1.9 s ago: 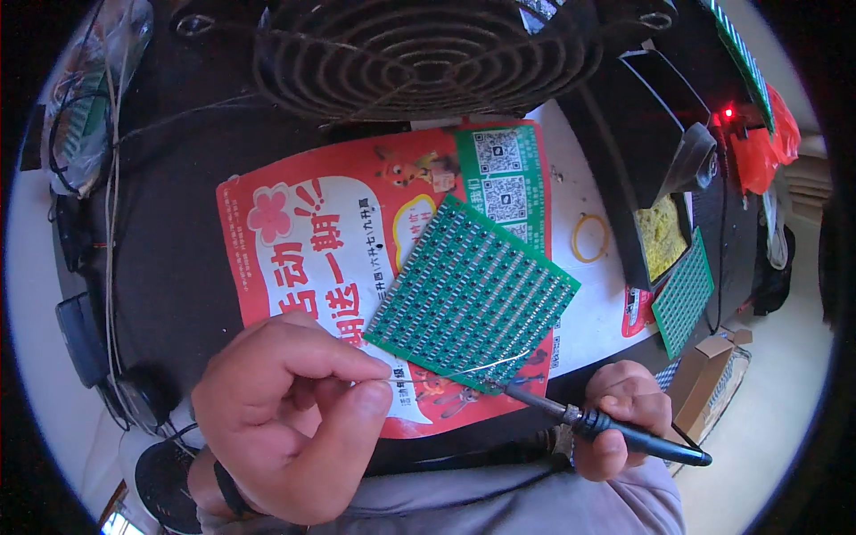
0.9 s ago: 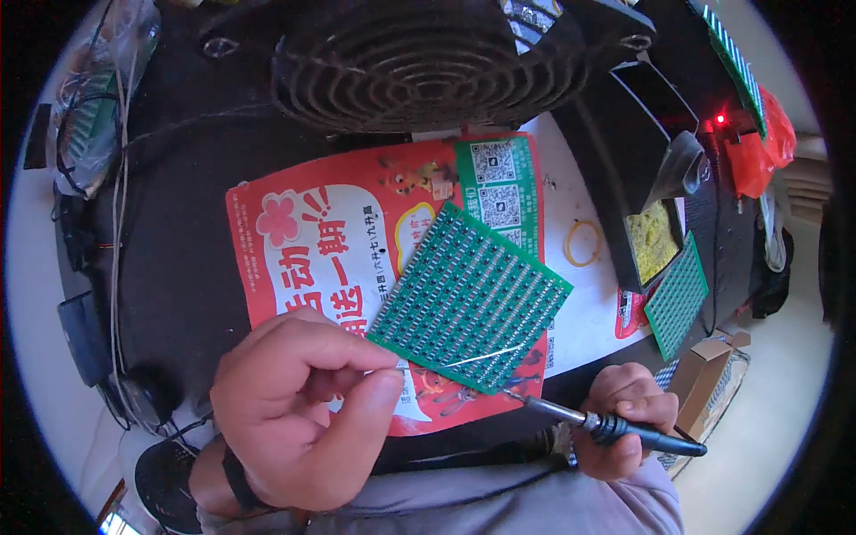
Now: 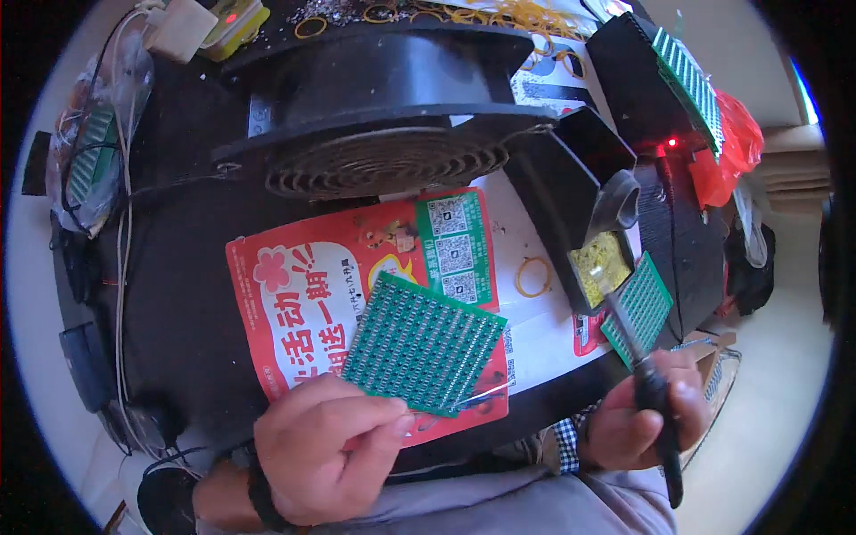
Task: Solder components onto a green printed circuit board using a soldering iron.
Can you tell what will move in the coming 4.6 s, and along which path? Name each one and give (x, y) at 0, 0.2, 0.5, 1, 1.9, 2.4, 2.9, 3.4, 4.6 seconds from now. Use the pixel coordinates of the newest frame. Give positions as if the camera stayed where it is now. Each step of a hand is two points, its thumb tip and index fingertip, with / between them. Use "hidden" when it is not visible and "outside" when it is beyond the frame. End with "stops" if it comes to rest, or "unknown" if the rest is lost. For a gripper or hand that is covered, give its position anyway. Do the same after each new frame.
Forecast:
soldering iron with dark handle: (649, 381) (707, 321) (680, 279) (600, 393) (555, 387) (557, 386) (556, 387) (555, 388) (589, 387)
thin silver solder wire: (465, 400) (448, 397) (452, 382) (442, 364) (445, 358) (448, 356) (447, 352) (449, 351) (446, 374)
left hand: (399, 420)/(394, 412) (367, 423)/(363, 419) (370, 389)/(364, 380) (384, 397)/(386, 384) (384, 395)/(388, 385) (391, 390)/(395, 378) (393, 389)/(396, 375) (394, 386)/(400, 376) (392, 397)/(392, 385)
right hand: (640, 442)/(682, 382) (680, 369)/(723, 336) (630, 313)/(677, 277) (616, 441)/(626, 376) (543, 413)/(574, 376) (545, 413)/(580, 377) (546, 412)/(581, 376) (547, 412)/(578, 378) (588, 447)/(618, 389)

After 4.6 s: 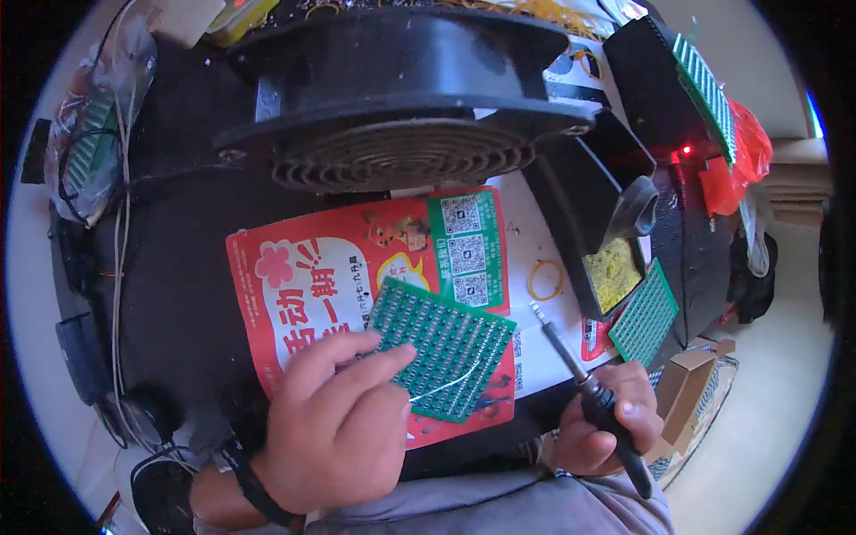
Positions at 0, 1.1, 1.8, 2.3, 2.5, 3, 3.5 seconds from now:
soldering iron with dark handle: (597, 399) (535, 411) stops
thin silver solder wire: (449, 384) (425, 371) (421, 357) (428, 356) (429, 351) (411, 346) (413, 374)
green printed circuit board: (433, 349) (444, 363) stops
left hand: (393, 406)/(392, 396) (362, 412)/(360, 402) (367, 401)/(368, 389) (377, 390)/(384, 380) (373, 399)/(381, 372) (342, 383)/(341, 361) (358, 410)/(349, 401)
right hand: (593, 459)/(625, 402) (516, 435)/(565, 398) (514, 432)/(560, 396) (517, 431)/(552, 401) stops

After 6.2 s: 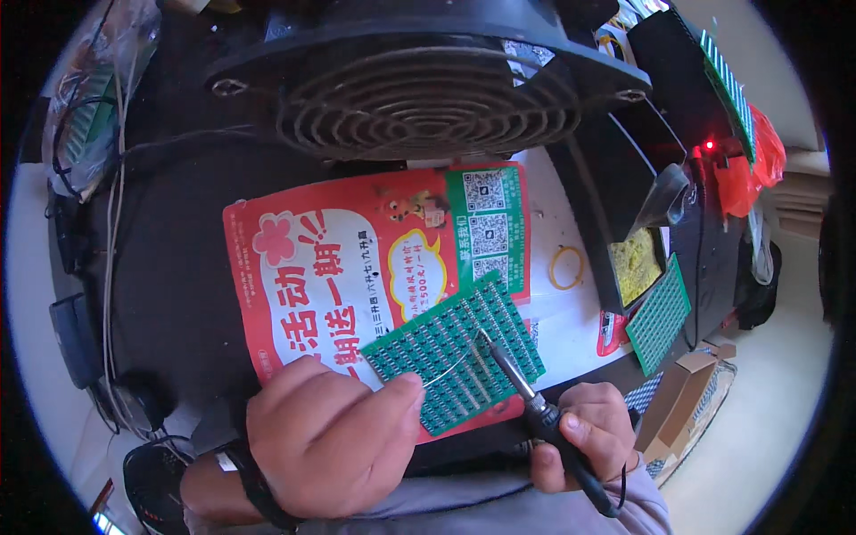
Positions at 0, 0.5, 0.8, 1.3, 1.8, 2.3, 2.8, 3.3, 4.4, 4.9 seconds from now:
soldering iron with dark handle: (542, 416) (540, 419) (537, 414) (540, 420) (541, 421) (543, 420) (540, 421) (545, 428) (566, 492) (591, 478)
thin silver solder wire: (452, 368) (457, 367) (460, 365) (452, 371) (458, 379) (461, 369) (463, 371) (467, 371) (461, 385) (457, 385)
green printed circuit board: (456, 352) (456, 352) (456, 352) (456, 352) (456, 352) (456, 352) (456, 352) (456, 352) (429, 321) (441, 326)
left hand: (399, 399)/(410, 389) (406, 399)/(421, 387) (409, 399)/(423, 384) (397, 404)/(402, 390) (407, 406)/(424, 395) (407, 399)/(424, 391) (407, 403)/(423, 391) (413, 403)/(430, 386) (417, 410)/(413, 372) (319, 379)/(332, 373)
right hand: (533, 441)/(564, 416) (536, 443)/(564, 421) (531, 440)/(562, 416) (535, 445)/(566, 421) (532, 444)/(565, 422) (533, 445)/(566, 420) (535, 446)/(569, 423) (535, 450)/(568, 429) (513, 517)/outside (535, 496)/outside

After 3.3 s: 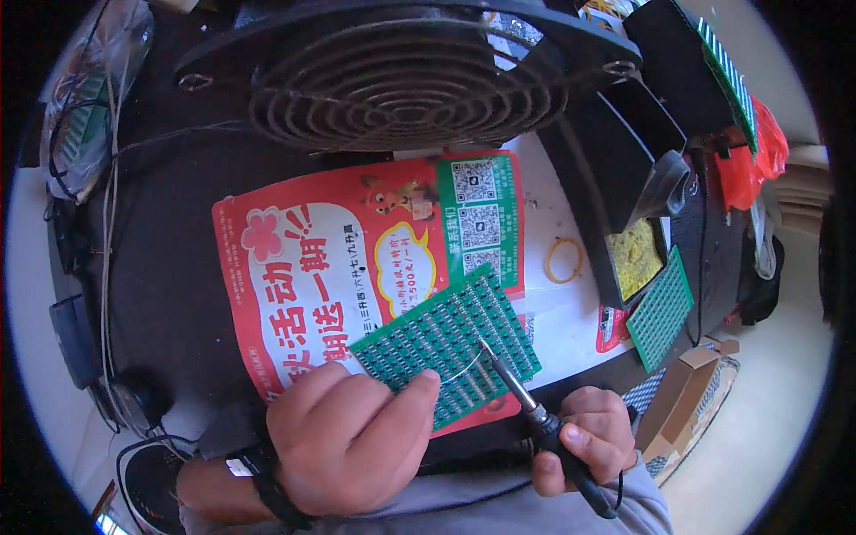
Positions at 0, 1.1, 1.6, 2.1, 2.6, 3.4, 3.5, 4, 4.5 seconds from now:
soldering iron with dark handle: (546, 428) (566, 496) (592, 483) (725, 281) (582, 418) (542, 414) stops
thin silver solder wire: (464, 369) (458, 383) (454, 383) (448, 384) (441, 384) (443, 371) (441, 373) (444, 370) (453, 368)
green printed circuit board: (448, 348) (424, 318) (437, 324) stops
left hand: (409, 402)/(425, 385) (414, 409)/(408, 370) (310, 377)/(323, 371) (116, 373)/(129, 343) (388, 411)/(393, 416) (392, 411)/(399, 411) (392, 413)/(400, 413) (393, 406)/(396, 408) (402, 404)/(408, 403)
right hand: (535, 451)/(569, 429) (510, 521)/outside (533, 500)/outside (666, 308)/(725, 281) (571, 467)/(617, 406) (530, 437)/(571, 404) (530, 438)/(572, 406) (531, 442)/(562, 417) (533, 445)/(565, 423)

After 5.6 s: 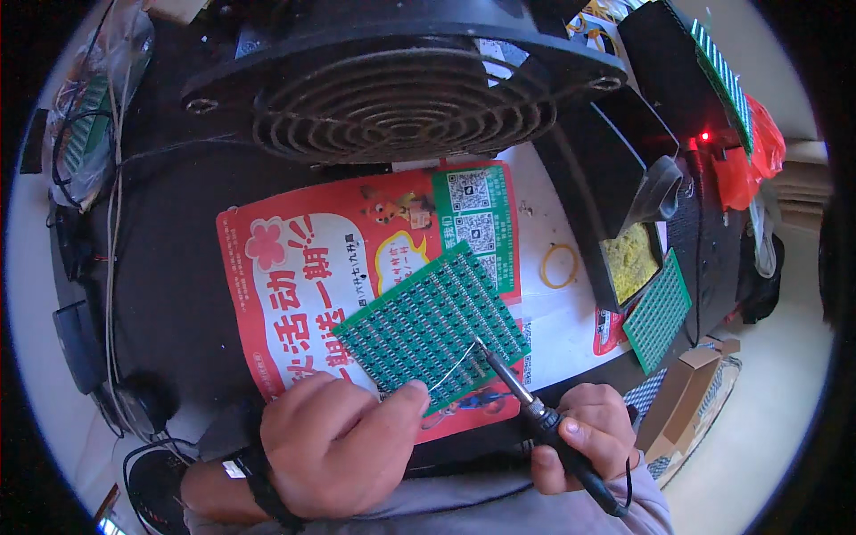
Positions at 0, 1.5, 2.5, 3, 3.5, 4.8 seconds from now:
soldering iron with dark handle: (542, 420) (544, 425) (548, 433) (552, 434) (552, 436) (559, 436)
thin silver solder wire: (455, 366) (466, 376) (469, 382) stops
left hand: (394, 413)/(406, 405) (415, 409)/(429, 392) (405, 417)/(426, 397) (416, 411)/(424, 395) (419, 409)/(428, 395) (409, 413)/(433, 393)
right hand: (535, 447)/(564, 422) (532, 448)/(569, 425) (535, 454)/(575, 433) (536, 454)/(577, 433) (539, 455)/(576, 436) (545, 456)/(586, 433)

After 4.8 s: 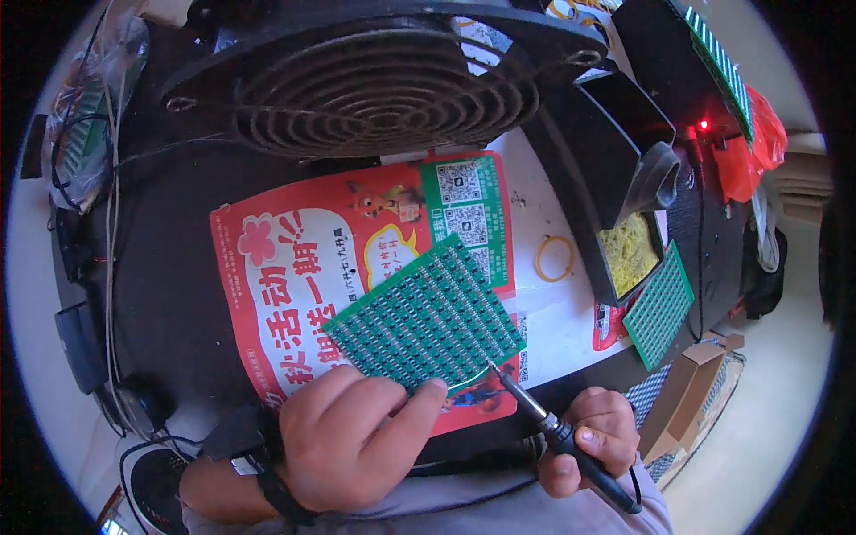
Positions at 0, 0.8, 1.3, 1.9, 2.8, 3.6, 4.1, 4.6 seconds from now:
soldering iron with dark handle: (559, 435) (564, 433) (574, 424) (585, 422) (602, 412) (707, 358) (670, 272) (557, 351)
thin silver solder wire: (469, 381) (459, 384) (451, 388) (442, 385) (448, 384) hidden hidden (420, 351)
left hand: (404, 410)/(428, 390) (402, 409)/(419, 397) (404, 410)/(408, 398) (395, 406)/(401, 395) (395, 406)/(401, 399) (49, 377)/(38, 355) (251, 361)/(246, 341) (344, 379)/(336, 366)
right hand: (546, 455)/(587, 431) (550, 455)/(591, 426) (579, 450)/(607, 415) (597, 447)/(611, 410) (619, 428)/(630, 396) (689, 390)/(728, 362) (650, 293)/(683, 268) (514, 387)/(527, 371)

